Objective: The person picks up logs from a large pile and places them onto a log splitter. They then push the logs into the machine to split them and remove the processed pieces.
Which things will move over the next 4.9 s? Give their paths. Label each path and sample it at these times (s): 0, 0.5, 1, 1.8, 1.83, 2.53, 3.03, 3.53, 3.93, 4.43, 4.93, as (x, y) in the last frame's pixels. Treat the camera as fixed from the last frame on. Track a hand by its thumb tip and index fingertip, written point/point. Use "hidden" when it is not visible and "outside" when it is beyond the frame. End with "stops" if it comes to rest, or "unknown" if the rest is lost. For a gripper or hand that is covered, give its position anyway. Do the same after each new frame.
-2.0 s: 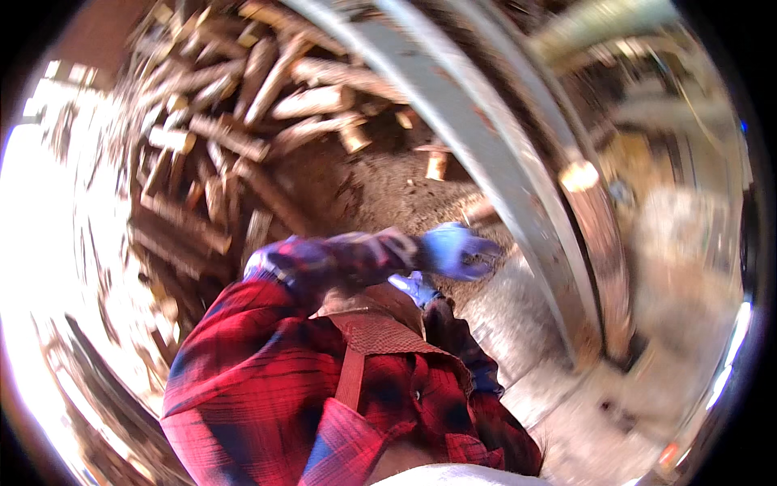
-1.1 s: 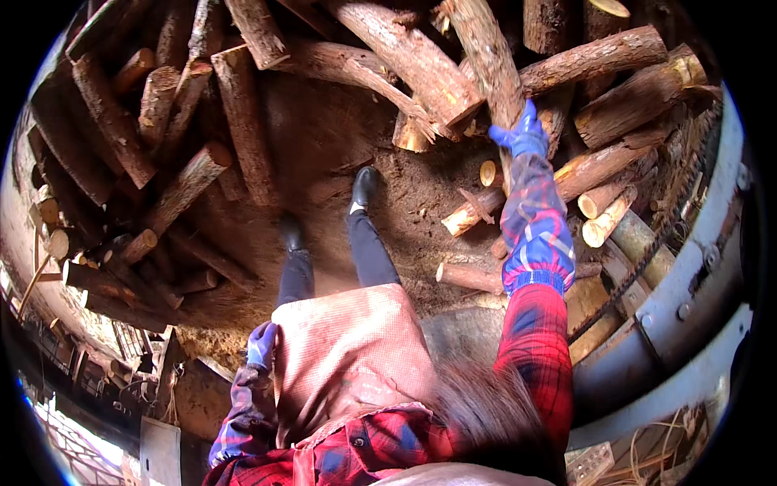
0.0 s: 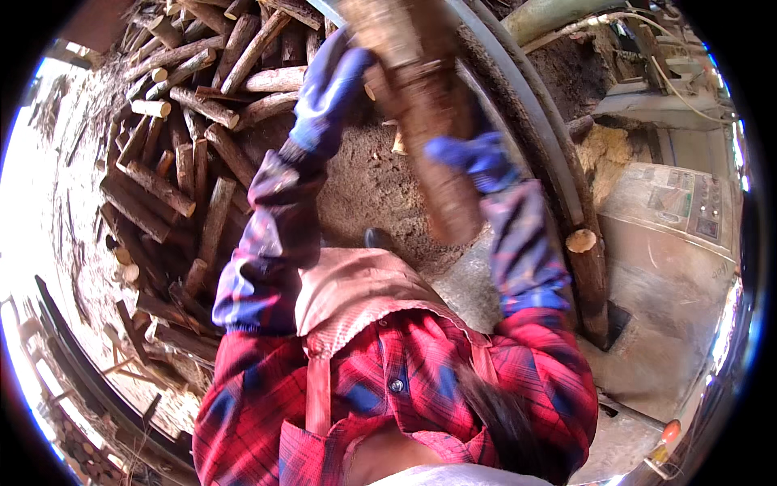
thick rough-barked log: (419, 109) (535, 136) (502, 128) (502, 128) (502, 128) (502, 128) (502, 128) hidden hidden hidden hidden
log with flaky bark: (216, 219) (216, 219) (216, 219) (224, 217) (226, 217) (250, 227) (231, 171) (235, 182) (343, 68) (401, 38) (383, 70)
reddish log with a pale patch: (231, 154) (231, 154) (231, 154) (231, 166) (232, 166) (237, 186) (320, 105) (470, 146) (531, 222) hidden hidden
left hand: (330, 67)/(324, 52) (287, 253)/(278, 249) (257, 281)/(266, 278) (211, 239)/(216, 236) (213, 238)/(217, 236) (239, 231)/(245, 223) (204, 178)/(223, 158) (202, 159)/(223, 136) (330, 1)/outside (213, 269)/(219, 278) (219, 286)/(225, 286)
right hand: (420, 151)/(426, 69) (550, 173)/(567, 143) (315, 201)/(309, 166) (246, 159)/(254, 153) (246, 158)/(254, 152) (264, 191)/(265, 188) (354, 132)/(353, 97) (483, 199)/(523, 148) (359, 85)/(374, 11) (444, 78)/(448, 40) (217, 209)/(210, 189)

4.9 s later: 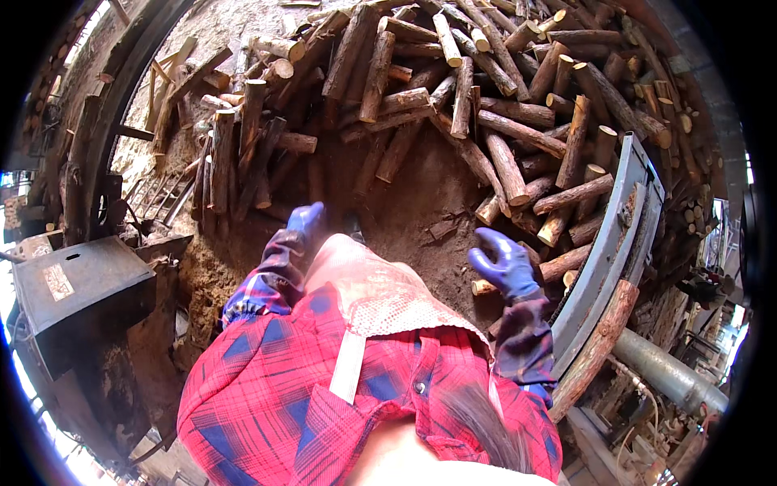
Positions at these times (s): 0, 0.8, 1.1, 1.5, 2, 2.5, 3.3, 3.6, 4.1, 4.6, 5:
knotty brown log: (376, 77) (376, 77) (376, 77) (379, 79) (427, 176) (602, 364) (552, 360) stops
stout log with stringy bark: (250, 128) (250, 128) (250, 128) (250, 128) (250, 128) (250, 128) (250, 128) (250, 128) (228, 147) (239, 177) (449, 183)
left hand: (325, 210)/(324, 213) (317, 207)/(314, 213) (337, 207)/(337, 211) (347, 204)/(348, 209) (412, 156)/(421, 156) (594, 305)/(602, 287) (311, 229)/(310, 243) (280, 173)/(285, 183) (215, 127)/(226, 116) (236, 189)/(250, 189) (434, 230)/(427, 208)
right hand: (478, 256)/(488, 233) (412, 213)/(420, 197) (390, 134)/(401, 131) (389, 98)/(398, 97) (433, 235)/(445, 225) (581, 340)/(604, 329) (467, 204)/(480, 187) (343, 164)/(349, 150) (426, 218)/(431, 216) (332, 163)/(331, 163) (439, 193)/(438, 185)

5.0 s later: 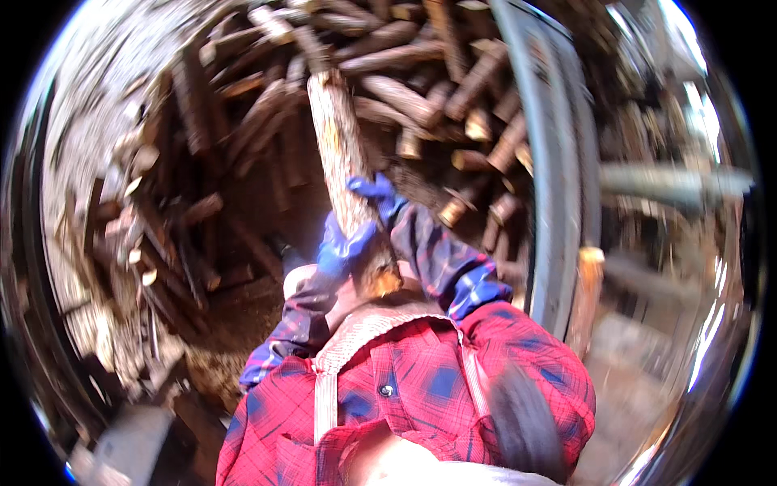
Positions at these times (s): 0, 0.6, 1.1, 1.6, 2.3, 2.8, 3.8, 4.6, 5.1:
stout log with stringy bark: (350, 176) (596, 204) (430, 192) (430, 192) (430, 192) (430, 192) hidden hidden hidden
log with branch stubs: (152, 219) (152, 219) (152, 219) (140, 197) (249, 181) (603, 158) hidden hidden hidden
straight reddish-brown log: (200, 210) (200, 210) (200, 210) (200, 210) (200, 210) (200, 210) (200, 210) (216, 223) (520, 116)
left hand: (371, 226)/(352, 206) (368, 246)/(350, 231) (218, 233)/(225, 245) (143, 179)/(134, 183) (308, 253)/(325, 229) (396, 237)/(390, 200) (196, 223)/(207, 229) (193, 221)/(213, 215) (394, 200)/(389, 194)
right hand: (353, 184)/(347, 176) (579, 214)/(598, 200) (304, 212)/(297, 190) (310, 211)/(318, 207) (261, 188)/(257, 188) (598, 166)/(621, 144) (321, 225)/(326, 224) (253, 207)/(246, 222) (538, 106)/(535, 96)

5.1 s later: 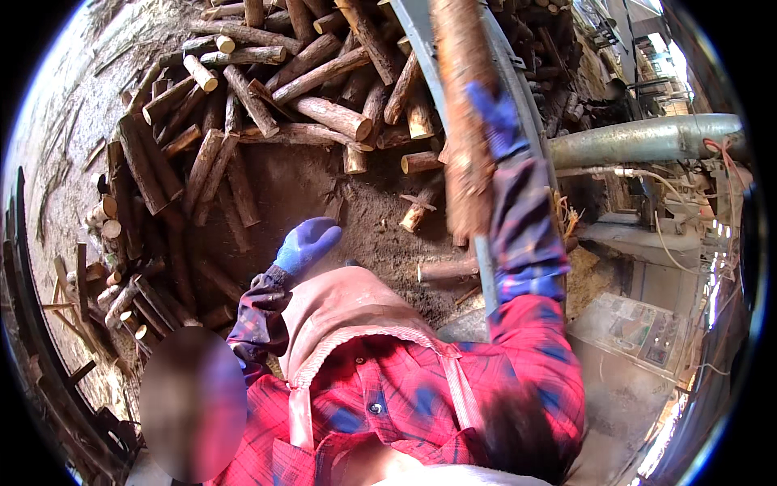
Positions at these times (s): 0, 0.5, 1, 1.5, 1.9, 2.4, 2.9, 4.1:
straight reddish-brown log: (465, 115) (512, 86) (524, 122) (534, 160) (540, 192) (540, 192) hidden hidden
thin dark log: (158, 306) (158, 306) (158, 306) (170, 273) (218, 218) (543, 51) (495, 109) hidden
slender brown log: (221, 279) (221, 279) (221, 279) (221, 279) (221, 279) (221, 279) (221, 279) (214, 303)
left hand: (345, 234)/(344, 226) (269, 287)/(272, 291) (195, 290)/(188, 301) (192, 282)/(184, 273) (247, 235)/(246, 223) (342, 235)/(330, 211) (276, 292)/(269, 294) (239, 317)/(227, 294)
right hand: (489, 98)/(487, 86) (530, 122)/(543, 107) (283, 279)/(286, 275) (285, 239)/(295, 246) (273, 228)/(268, 238) (523, 70)/(549, 57) (429, 156)/(439, 132) (253, 263)/(260, 272)

